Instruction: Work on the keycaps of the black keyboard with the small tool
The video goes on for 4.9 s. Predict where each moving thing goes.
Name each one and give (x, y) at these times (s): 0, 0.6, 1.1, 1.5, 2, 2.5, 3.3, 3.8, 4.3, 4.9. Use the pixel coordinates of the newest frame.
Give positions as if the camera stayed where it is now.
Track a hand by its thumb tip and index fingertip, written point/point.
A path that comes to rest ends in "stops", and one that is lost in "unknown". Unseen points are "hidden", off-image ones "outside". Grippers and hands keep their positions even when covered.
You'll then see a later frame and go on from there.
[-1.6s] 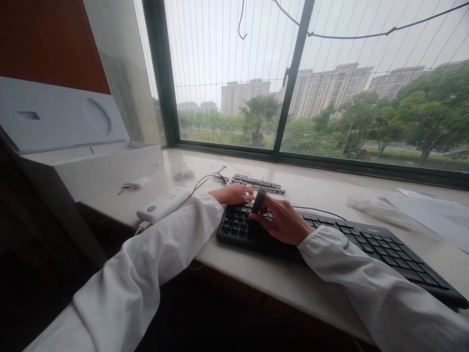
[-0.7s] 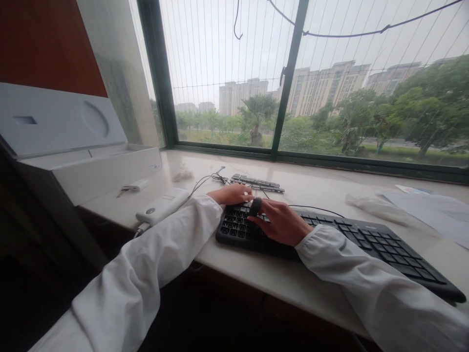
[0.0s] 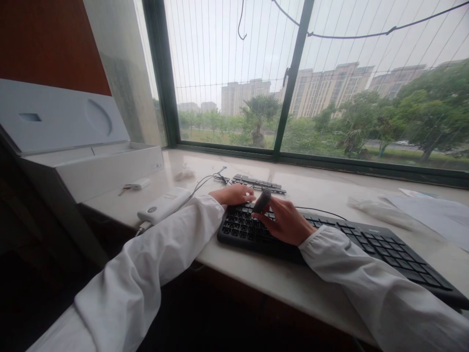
dark grey keycap puller tool: (262, 202) (257, 205) (262, 203) (259, 205) (258, 208) (252, 210) (259, 201) (257, 204) (264, 194) (260, 193)

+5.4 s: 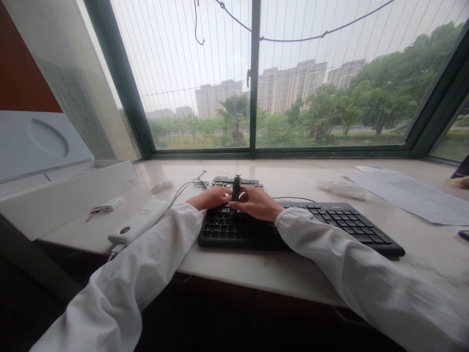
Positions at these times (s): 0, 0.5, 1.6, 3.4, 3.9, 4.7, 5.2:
dark grey keycap puller tool: (236, 191) (230, 193) (234, 190) (236, 194) (234, 200) (237, 199) (233, 201)
right hand: (231, 204)/(232, 201) (230, 209)/(232, 205) (231, 207)/(230, 205) (233, 209)/(232, 205) (232, 214)/(226, 203) stops

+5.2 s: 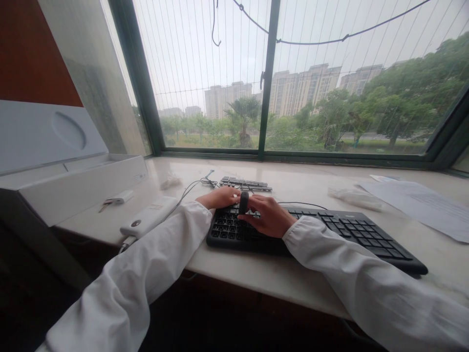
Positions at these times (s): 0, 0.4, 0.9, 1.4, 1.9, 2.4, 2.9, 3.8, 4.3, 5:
dark grey keycap puller tool: (243, 202) (240, 208) (248, 201) (244, 205) (243, 204) (245, 211) (249, 202) (248, 206) (246, 213) (272, 177)
left hand: (241, 200)/(239, 205) (242, 200)/(239, 203) (242, 200)/(239, 203) (240, 199)/(239, 204) (241, 201)/(240, 205) (243, 199)/(240, 203) (242, 200)/(240, 203) (242, 200)/(240, 203) (243, 199)/(240, 202) (244, 215)/(242, 211)
right hand: (241, 216)/(238, 208) (239, 220)/(235, 208) (243, 216)/(243, 210) (243, 219)/(239, 212) (243, 218)/(241, 210) (244, 220)/(244, 215) (245, 216)/(245, 210) (244, 219)/(241, 210) (245, 219)/(245, 215) (260, 189)/(269, 191)

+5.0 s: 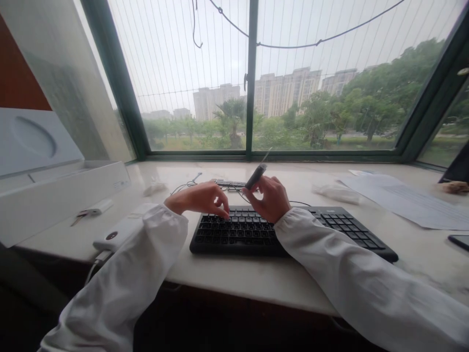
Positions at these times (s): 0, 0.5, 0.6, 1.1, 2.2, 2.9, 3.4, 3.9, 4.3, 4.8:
dark grey keycap puller tool: (255, 177) (244, 187) (244, 187) (243, 189) (228, 210) (229, 207) (235, 205) (234, 208) (234, 213) (239, 200)
left hand: (229, 218)/(228, 213) (227, 222)/(225, 219) (227, 221)/(225, 219) (225, 211)/(225, 212) (223, 203)/(226, 207) (224, 203)/(227, 207) stops
right hand: (244, 190)/(252, 191) (239, 197)/(246, 197) (239, 198)/(245, 197) (238, 201)/(244, 200) (227, 219)/(226, 213) (227, 220)/(229, 215) (231, 215)/(233, 211) (230, 220)/(232, 215) (230, 221)/(232, 215) (233, 210)/(236, 207)

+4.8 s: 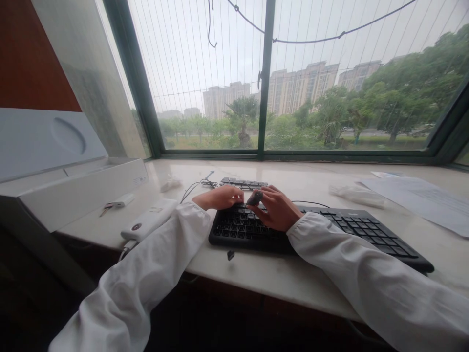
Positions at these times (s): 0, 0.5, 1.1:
dark grey keycap puller tool: (255, 198) (258, 193) (263, 186)
left hand: (241, 201)/(243, 205) (230, 181)/(231, 182) (226, 188)/(227, 190)

